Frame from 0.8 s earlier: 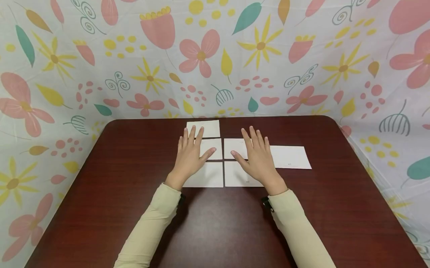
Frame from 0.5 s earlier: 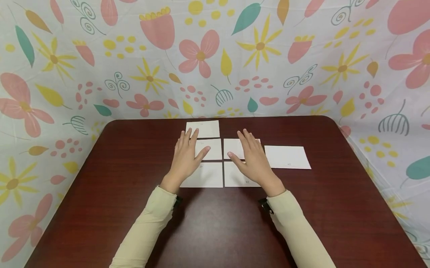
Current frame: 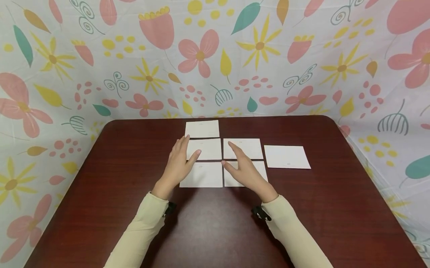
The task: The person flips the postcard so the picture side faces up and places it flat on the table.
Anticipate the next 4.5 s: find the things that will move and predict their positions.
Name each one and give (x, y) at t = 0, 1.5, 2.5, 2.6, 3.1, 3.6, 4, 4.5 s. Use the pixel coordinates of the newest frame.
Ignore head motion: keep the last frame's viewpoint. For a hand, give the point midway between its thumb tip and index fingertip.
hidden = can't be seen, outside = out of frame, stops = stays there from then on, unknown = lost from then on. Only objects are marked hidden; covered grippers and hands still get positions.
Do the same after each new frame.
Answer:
pink postcard with red writing: (202, 174) (201, 175) (201, 169) (200, 169) (201, 166) (200, 164) stops
left hand: (202, 143) (192, 164) (188, 165) (188, 165) (187, 162) (186, 162) (186, 162) (183, 157)
right hand: (233, 152) (225, 172) (229, 166) (229, 165) (230, 163) (229, 160) (230, 159) (231, 157)

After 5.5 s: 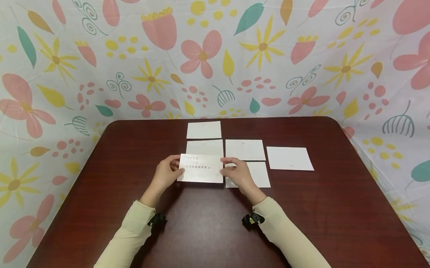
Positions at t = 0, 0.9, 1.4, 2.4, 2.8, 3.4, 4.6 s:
left hand: (189, 164) (191, 172) (190, 168) (195, 147) (195, 146) (193, 146) (191, 142)
right hand: (227, 166) (227, 175) (227, 172) (229, 147) (227, 147) (228, 145) (231, 141)

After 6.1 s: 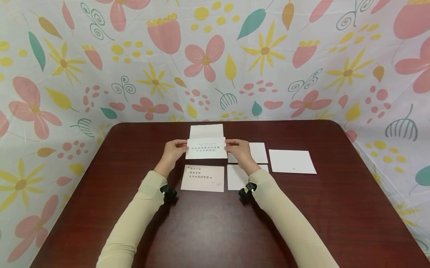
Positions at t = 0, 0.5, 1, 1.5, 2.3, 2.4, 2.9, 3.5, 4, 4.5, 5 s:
left hand: (195, 144) (195, 146) (196, 150) (196, 150) (196, 148) (196, 145) (193, 133) (195, 130) stops
right hand: (232, 144) (228, 149) (227, 152) (228, 152) (228, 147) (228, 143) (233, 128) (229, 127) (228, 128) (228, 128) (233, 126)

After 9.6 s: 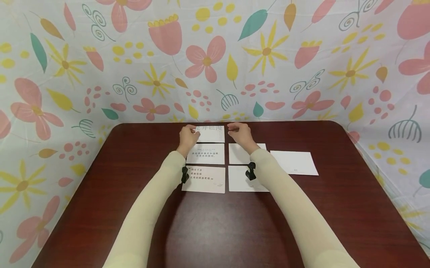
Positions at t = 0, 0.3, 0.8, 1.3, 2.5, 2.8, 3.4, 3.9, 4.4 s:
dark teal postcard with white back: (246, 154) (246, 154) (246, 154) (246, 154) (248, 152) (247, 152) (246, 149) (246, 147) (247, 145)
left hand: (204, 130) (212, 130) (227, 137) (236, 147) (236, 151) (234, 150) (233, 148) (233, 146) (234, 145)
right hand: (235, 129) (238, 129) (254, 133) (268, 143) (273, 149) (273, 147) (273, 146) (275, 144) (276, 142)

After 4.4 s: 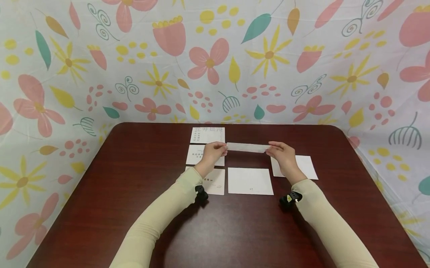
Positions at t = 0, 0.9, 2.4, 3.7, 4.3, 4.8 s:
dark teal postcard with white back: (248, 147) (246, 151) (245, 156) stops
left hand: (234, 146) (235, 147) (237, 159) (241, 155) (238, 174) (239, 177)
right hand: (276, 145) (272, 147) (269, 153) (272, 158) (278, 175) (276, 181)

